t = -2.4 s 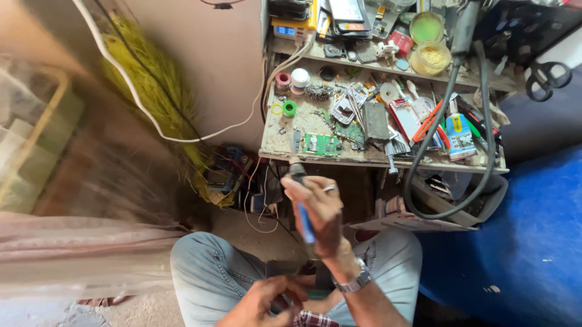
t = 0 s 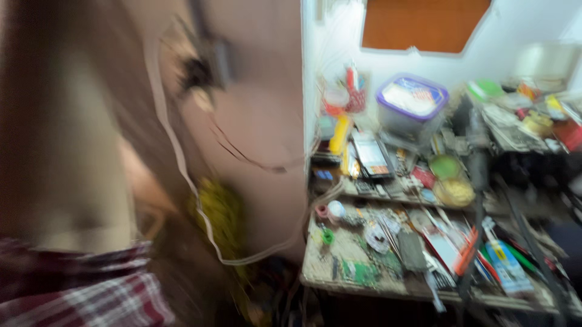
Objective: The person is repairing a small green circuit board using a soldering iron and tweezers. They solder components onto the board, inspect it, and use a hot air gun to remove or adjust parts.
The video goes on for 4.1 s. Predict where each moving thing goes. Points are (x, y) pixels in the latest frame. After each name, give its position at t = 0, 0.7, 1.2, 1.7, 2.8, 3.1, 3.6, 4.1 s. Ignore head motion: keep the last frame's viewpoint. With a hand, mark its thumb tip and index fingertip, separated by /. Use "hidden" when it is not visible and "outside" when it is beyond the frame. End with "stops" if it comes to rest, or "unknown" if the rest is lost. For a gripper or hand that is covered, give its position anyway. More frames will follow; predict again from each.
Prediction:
small green circuit board: (356, 272) (356, 272) (351, 263) (352, 265) (350, 304) outside outside outside
small black and grey phone part: (333, 257) (333, 257) (333, 257) (333, 257) (342, 267) (330, 319) outside outside
left hand: (257, 73)/(250, 57) (277, 304)/(273, 286) (300, 326)/(302, 316) (317, 280)/(313, 274) (327, 276)/(328, 271) outside/(325, 316) outside outside
right hand: (390, 313)/(393, 304) (355, 269)/(352, 243) (349, 265)/(351, 250) (348, 261)/(351, 254) (357, 294)/(356, 292) outside outside outside

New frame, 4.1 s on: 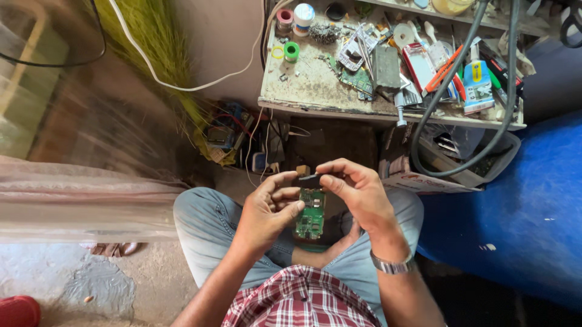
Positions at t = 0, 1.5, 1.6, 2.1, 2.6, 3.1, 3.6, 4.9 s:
small green circuit board: (311, 213) (314, 220) (312, 220) (311, 218) (310, 222) (309, 226) stops
small black and grey phone part: (310, 181) (312, 202) (311, 201) (311, 199) (308, 203) (308, 206) (312, 211) (311, 205)
left hand: (301, 204)/(295, 173) (298, 217)/(300, 194) (299, 216)/(299, 190) (299, 207)/(299, 191) (299, 215)/(300, 193) (297, 216)/(300, 199) (299, 218)/(303, 204) (299, 210)/(300, 197)
right hand: (324, 181)/(319, 171) (321, 209)/(329, 193) (321, 208)/(328, 193) (320, 206)/(326, 192) (317, 210)/(324, 196) (316, 213)/(323, 199) (337, 203)/(325, 194) (328, 215)/(322, 194)

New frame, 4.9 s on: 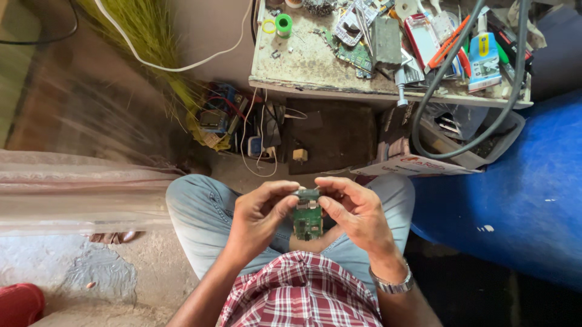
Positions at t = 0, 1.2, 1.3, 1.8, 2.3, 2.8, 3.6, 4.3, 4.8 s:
small green circuit board: (307, 217) (302, 209) (303, 207) (301, 192) (303, 193) (310, 192) (312, 191) (313, 78) (310, 79)
small black and grey phone part: (306, 193) (285, 180) (283, 177) (277, 167) (279, 168) (286, 169) (291, 171) (282, 80) hidden
left hand: (294, 200)/(295, 186) (286, 199)/(283, 170) (289, 200)/(283, 168) (288, 185)/(273, 154) (290, 185)/(275, 154) (298, 215)/(300, 199) (300, 212)/(302, 201) (279, 191)/(281, 180) (269, 188)/(270, 176)
right hand: (324, 203)/(318, 182) (315, 190)/(310, 171) (315, 188)/(311, 169) (319, 188)/(315, 168) (321, 188)/(314, 171) (325, 185)/(316, 180) (328, 186)/(320, 182) (318, 66)/(310, 49) (310, 61)/(304, 51)

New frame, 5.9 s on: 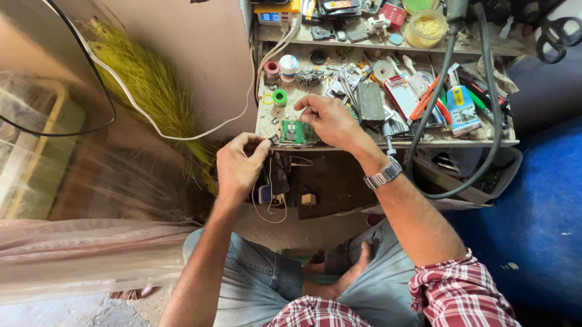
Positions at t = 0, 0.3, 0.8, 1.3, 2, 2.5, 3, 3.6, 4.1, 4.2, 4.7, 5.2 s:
small green circuit board: (297, 133) (297, 134) (300, 134) (300, 128) (300, 128) (300, 128) (300, 128) (303, 132) (308, 122) (313, 121) (310, 124) (306, 123)
small black and grey phone part: (272, 139) (270, 139) (275, 135) (272, 138) (272, 138) (272, 138) (272, 138) (270, 141) (288, 102) (291, 95) stops
left hand: (267, 143)/(263, 142) (266, 141)/(258, 140) (286, 139)/(280, 132) (277, 146)/(271, 140) (128, 171)/(119, 169) (252, 146)/(247, 133) (296, 195)/(292, 189) (268, 151)/(259, 144) (271, 104)/(270, 100) (280, 91)/(281, 88) (290, 80)/(290, 80) (257, 161)/(259, 155)
right hand: (302, 117)/(298, 108) (303, 112)/(300, 104) (322, 137)/(324, 130) (337, 156)/(339, 150) (364, 249)/(365, 244) (364, 248)/(364, 242) (362, 243)/(361, 237) (308, 139)/(310, 118) (316, 124)/(316, 118) (321, 125)/(320, 120) (317, 125)/(318, 121) (315, 119)/(322, 120)

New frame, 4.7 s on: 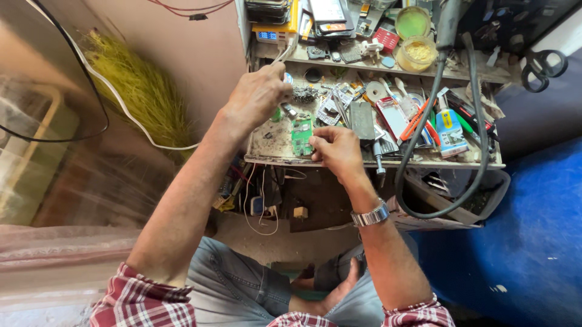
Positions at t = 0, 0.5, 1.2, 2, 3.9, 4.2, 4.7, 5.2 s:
metal tweezers: (341, 108) (341, 108) (335, 109) (351, 81) (250, 254) (339, 225) (418, 171) (412, 156)
left hand: (285, 95)/(284, 95) (248, 173)/(251, 167) (268, 275)/(270, 264) (256, 274)/(257, 263) (261, 264)/(264, 262) (314, 243)/(315, 236) (317, 123)/(307, 119) (319, 103)/(310, 110)
right hand: (310, 138)/(311, 135) (308, 132)/(315, 134) (332, 119)/(343, 113) (347, 91)/(358, 94) (497, 66)/(499, 70) (325, 226)/(320, 218) (409, 172)/(403, 161) (398, 156)/(402, 145)

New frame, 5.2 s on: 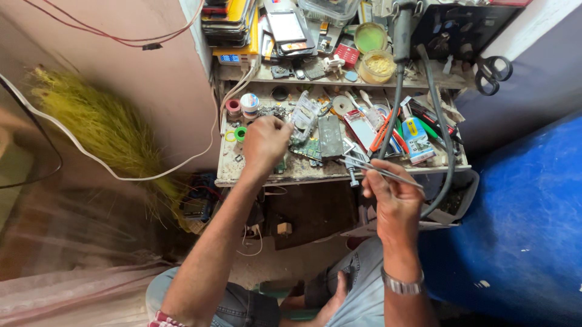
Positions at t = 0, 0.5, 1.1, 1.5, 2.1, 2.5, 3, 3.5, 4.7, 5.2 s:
metal tweezers: (384, 172) (331, 120) (325, 114) (325, 114) (329, 113) (332, 113) (331, 111) (329, 110) hidden hidden
white plastic phone frame: (305, 114) (277, 85) (294, 90) (294, 90) (295, 90) (294, 88) (294, 87) (294, 86) (300, 104) hidden
left hand: (292, 123)/(284, 130) (267, 106)/(269, 115) (284, 107)/(279, 115) (284, 108)/(280, 115) (285, 107)/(280, 114) (284, 105)/(279, 113) (283, 105)/(277, 114) (285, 105)/(279, 113) (280, 117)/(276, 126) (252, 136)/(248, 129)
right hand: (371, 172)/(374, 161) (317, 119)/(320, 113) (310, 116)/(313, 112) (310, 115)/(313, 112) stops

